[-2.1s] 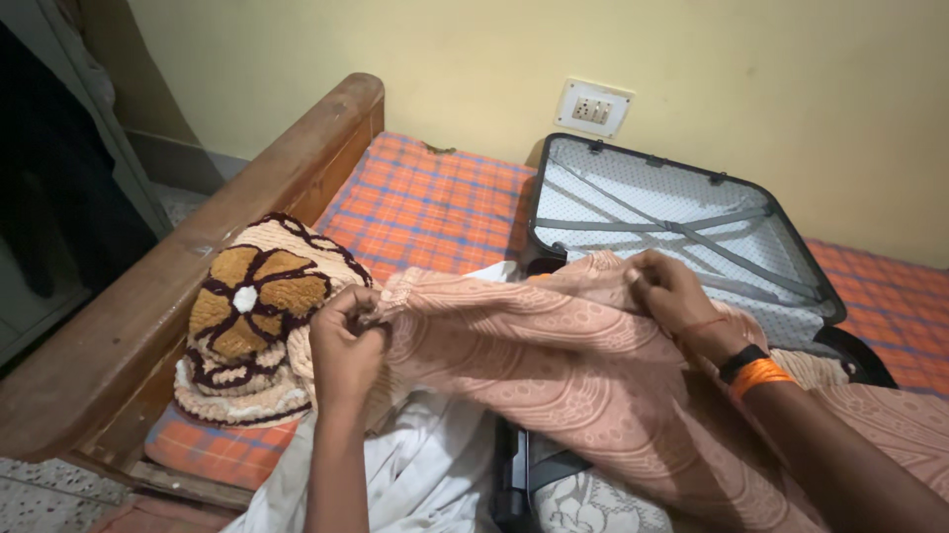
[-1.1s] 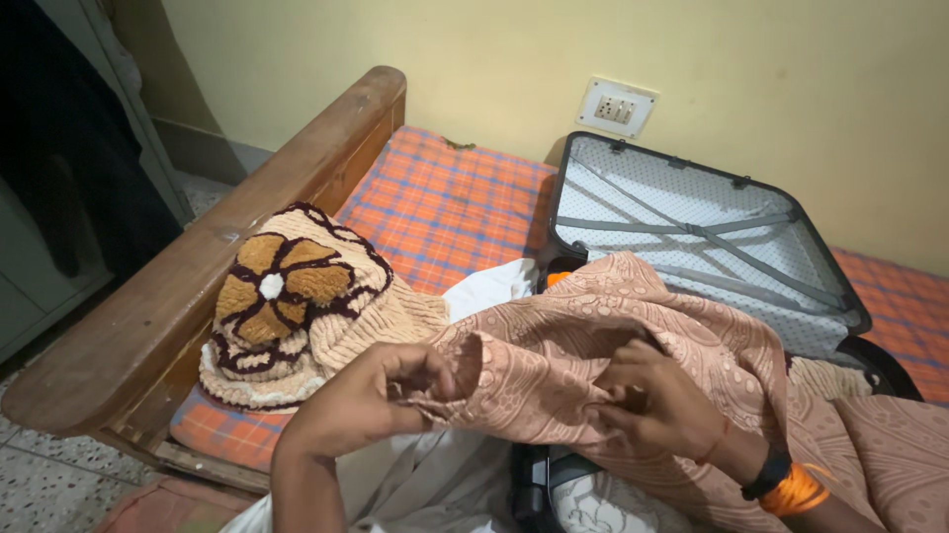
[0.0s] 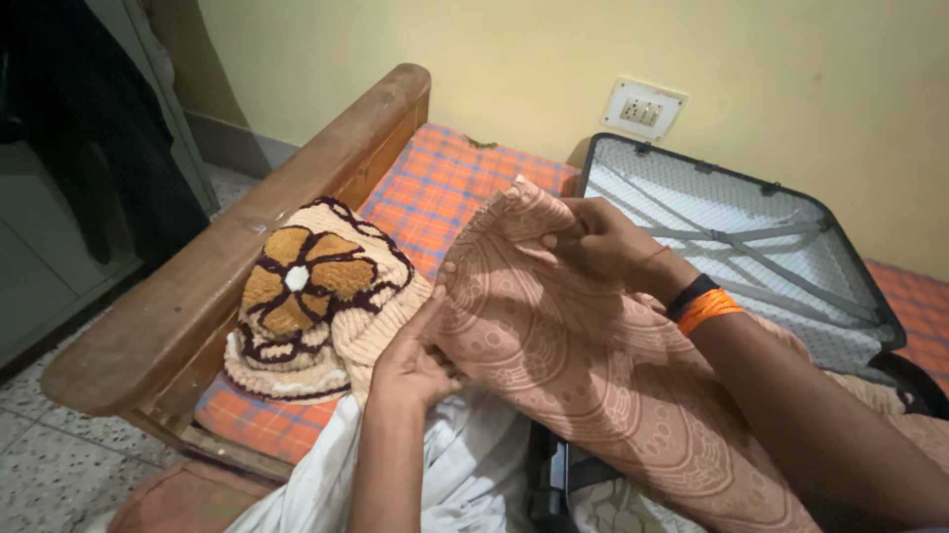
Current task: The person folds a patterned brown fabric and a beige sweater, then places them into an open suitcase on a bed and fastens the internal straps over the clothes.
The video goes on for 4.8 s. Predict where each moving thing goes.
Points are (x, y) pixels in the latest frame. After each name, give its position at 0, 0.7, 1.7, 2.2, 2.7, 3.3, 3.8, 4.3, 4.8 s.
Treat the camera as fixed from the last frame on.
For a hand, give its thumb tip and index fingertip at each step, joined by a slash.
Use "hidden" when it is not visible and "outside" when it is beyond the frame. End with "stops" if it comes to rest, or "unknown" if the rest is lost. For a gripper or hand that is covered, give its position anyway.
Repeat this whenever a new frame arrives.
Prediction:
pinkish-brown patterned fabric: (638, 378) (728, 408) (764, 444) (743, 425) (700, 413) (640, 365) (639, 343) (634, 336) (731, 421)
left hand: (438, 298)/(456, 307) (432, 292)/(447, 282) (430, 301)/(438, 283) (426, 308)/(437, 292) (427, 309)/(430, 294) (430, 301)/(430, 287) (425, 297)/(428, 283) (435, 301)/(430, 288) (413, 295)/(439, 288)
right hand: (543, 242)/(531, 235) (645, 419)/(666, 358) (803, 391)/(824, 357) (744, 421)/(752, 396) (752, 296)/(756, 325) (669, 229)/(659, 239) (643, 150)/(640, 147) (660, 104)/(672, 119) (467, 378)/(466, 350)

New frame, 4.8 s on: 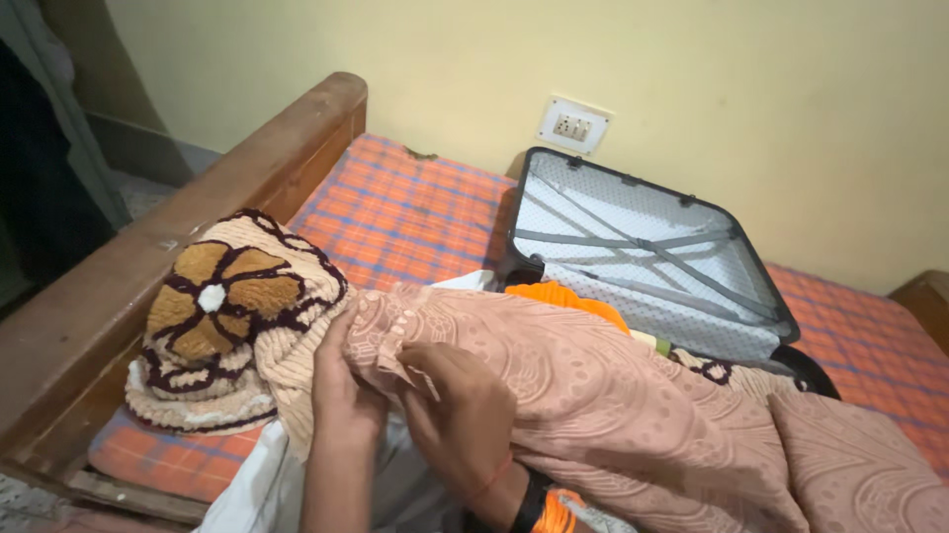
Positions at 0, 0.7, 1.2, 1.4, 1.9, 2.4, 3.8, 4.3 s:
pinkish-brown patterned fabric: (652, 415) (662, 428) (666, 443) (649, 451) (682, 471) (706, 475) (684, 454) (682, 460)
left hand: (350, 308)/(377, 300) (343, 316)/(370, 316) (384, 368)/(383, 354) (377, 353)/(380, 339) (394, 382)/(399, 365) (370, 381)/(397, 377) (356, 372)/(367, 366) (359, 376)/(372, 363)
right hand: (404, 389)/(402, 361) (379, 384)/(383, 356) (484, 499)/(499, 446) outside/(644, 484) outside/(713, 515) outside/(729, 507) outside outside

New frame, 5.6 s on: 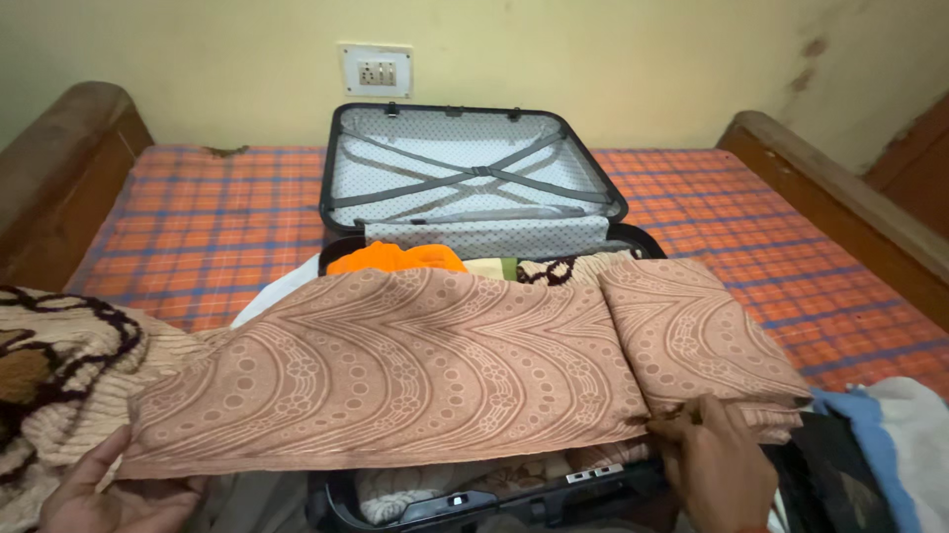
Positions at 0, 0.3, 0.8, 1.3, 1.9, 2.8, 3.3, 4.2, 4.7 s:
pinkish-brown patterned fabric: (482, 364) (480, 361) (485, 366) (508, 371) (546, 369) (522, 375) (525, 371) (500, 361) (460, 363)
left hand: (119, 433)/(157, 410) (133, 423)/(166, 398) (135, 448)/(171, 432) (115, 457)/(70, 434) (628, 430)/(628, 388) (686, 381)/(657, 328) (679, 378)/(640, 330) (589, 346)/(607, 371) (524, 331)/(467, 329)
right hand: (663, 444)/(652, 418) (670, 439)/(654, 421) (663, 468)/(655, 447) (572, 401)/(572, 356) (672, 379)/(682, 341) (757, 373)/(795, 359) (761, 376)/(782, 347) (647, 393)/(698, 337) (661, 354)/(657, 342)

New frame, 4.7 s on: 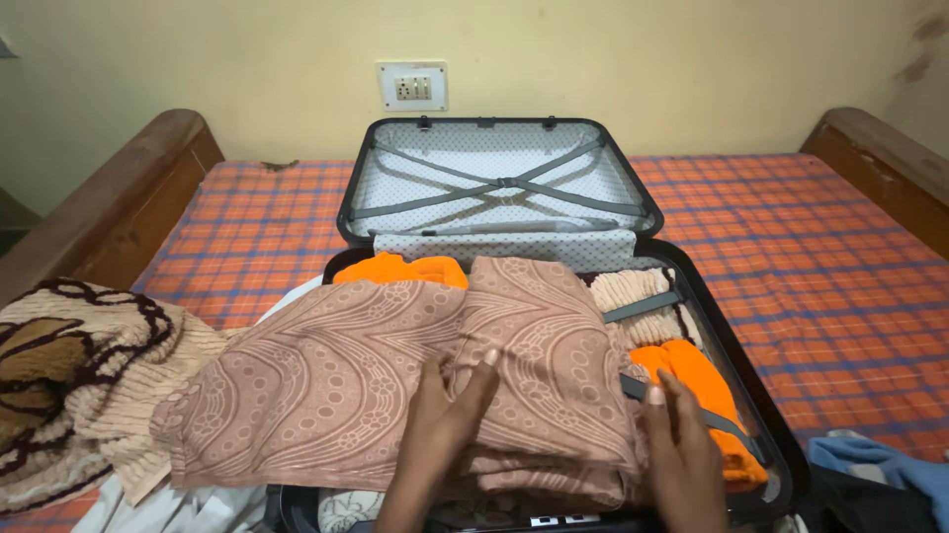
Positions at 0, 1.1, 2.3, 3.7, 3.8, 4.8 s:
pinkish-brown patterned fabric: (430, 385) (472, 411) (465, 419) (473, 415) (474, 413) (480, 411)
left hand: (491, 358)/(445, 350) (591, 362)/(569, 304) (580, 472)/(529, 409) (624, 393)/(621, 348) (591, 450)/(587, 395) (566, 523)/(528, 451)
right hand: (656, 396)/(662, 380) (649, 421)/(672, 365) (584, 449)/(604, 380) (547, 496)/(554, 440) (549, 500)/(551, 437) (707, 392)/(668, 396)

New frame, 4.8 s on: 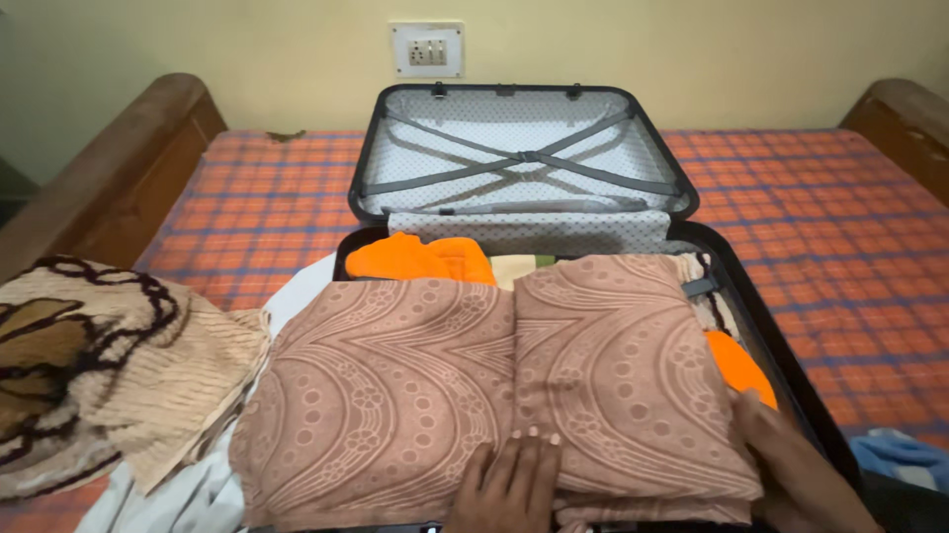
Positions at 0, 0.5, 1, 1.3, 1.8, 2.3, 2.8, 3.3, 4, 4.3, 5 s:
pinkish-brown patterned fabric: (497, 397) (473, 387) (472, 384) (492, 385) (549, 381) (635, 373) (533, 385) (500, 386) (512, 379) (519, 388) (527, 387)
left hand: (586, 514)/(547, 440) (529, 459)/(519, 406) (538, 462)/(528, 414) (578, 472)/(569, 451) (603, 506)/(605, 481) (582, 521)/(573, 487) (507, 460)/(484, 431) (526, 481)/(515, 414) (598, 422)/(599, 371) (601, 349)/(601, 302) (540, 482)/(515, 405)
right hand: (740, 385)/(694, 386) (720, 428)/(643, 363) (562, 446)/(602, 385) (592, 436)/(625, 388) (744, 416)/(754, 393) (794, 414)/(842, 373) (618, 444)/(656, 367) (580, 449)/(588, 378) (574, 444)/(579, 385) (568, 435)/(577, 380) (583, 428)/(584, 369)

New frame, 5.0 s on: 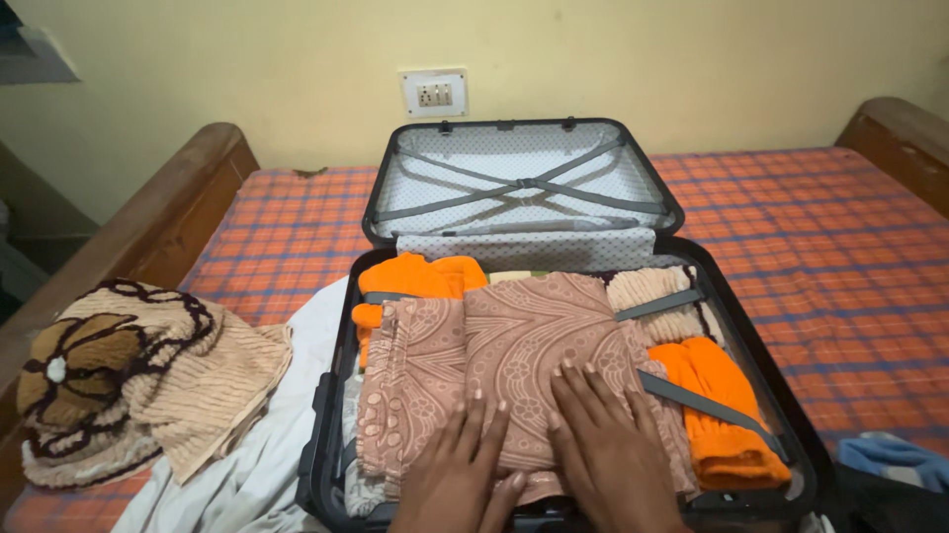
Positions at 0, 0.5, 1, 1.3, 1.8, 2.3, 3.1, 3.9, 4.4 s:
pinkish-brown patterned fabric: (507, 388) (508, 389) (517, 371) (504, 366) (437, 380) (381, 385) (434, 394) (407, 413) (444, 434)
left hand: (518, 476)/(497, 405) (515, 489)/(492, 420) (513, 476)/(467, 414) (460, 439)/(444, 390) (321, 378)/(369, 382) (329, 421)/(349, 395) (356, 461)/(367, 417) (303, 444)/(345, 387) (307, 431)/(363, 390)
right hand: (557, 424)/(559, 371) (621, 396)/(631, 372) (664, 388)/(636, 371) (626, 409)/(620, 367) (479, 443)/(471, 409) (473, 431)/(487, 393) (507, 429)/(505, 404) (498, 486)/(495, 402) (519, 442)/(472, 392)

